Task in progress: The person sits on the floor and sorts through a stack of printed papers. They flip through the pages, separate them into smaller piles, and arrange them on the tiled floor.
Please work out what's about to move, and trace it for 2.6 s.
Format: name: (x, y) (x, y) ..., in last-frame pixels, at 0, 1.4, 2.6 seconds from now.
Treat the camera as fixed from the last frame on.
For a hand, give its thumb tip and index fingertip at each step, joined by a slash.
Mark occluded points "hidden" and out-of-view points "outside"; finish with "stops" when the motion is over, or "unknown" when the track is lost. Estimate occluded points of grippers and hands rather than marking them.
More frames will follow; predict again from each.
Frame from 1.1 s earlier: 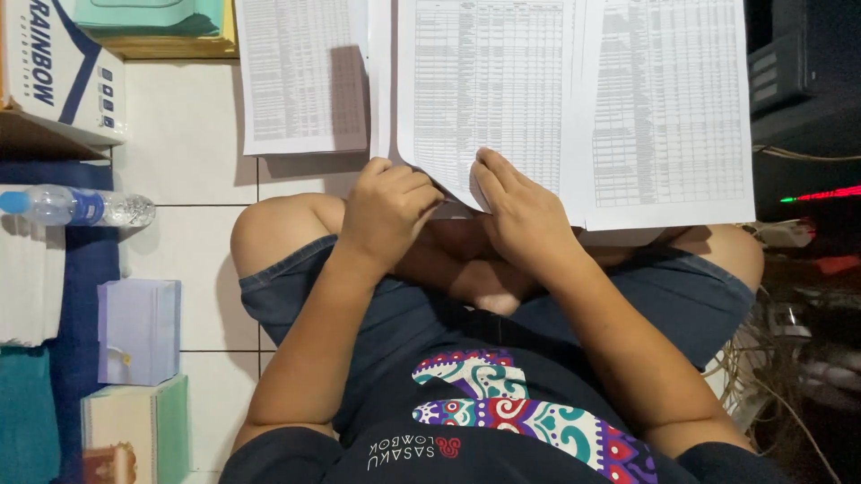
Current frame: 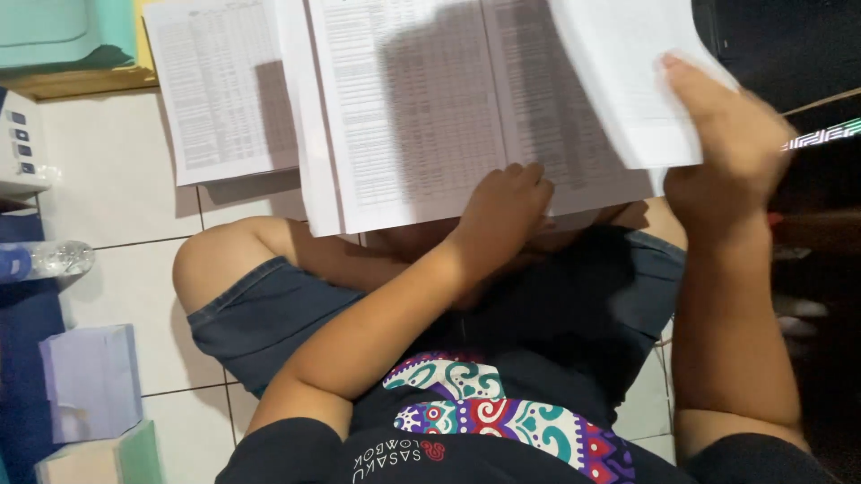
printed sheet with tables: (632, 74) (557, 92) hidden
printed sheet with tables: (410, 108) (391, 96) (565, 82)
left hand: (548, 220)/(542, 196) (393, 221)/(388, 220) (542, 197)/(547, 191)
right hand: (680, 110)/(675, 73) (428, 202)/(406, 167) (598, 197)/(579, 151)

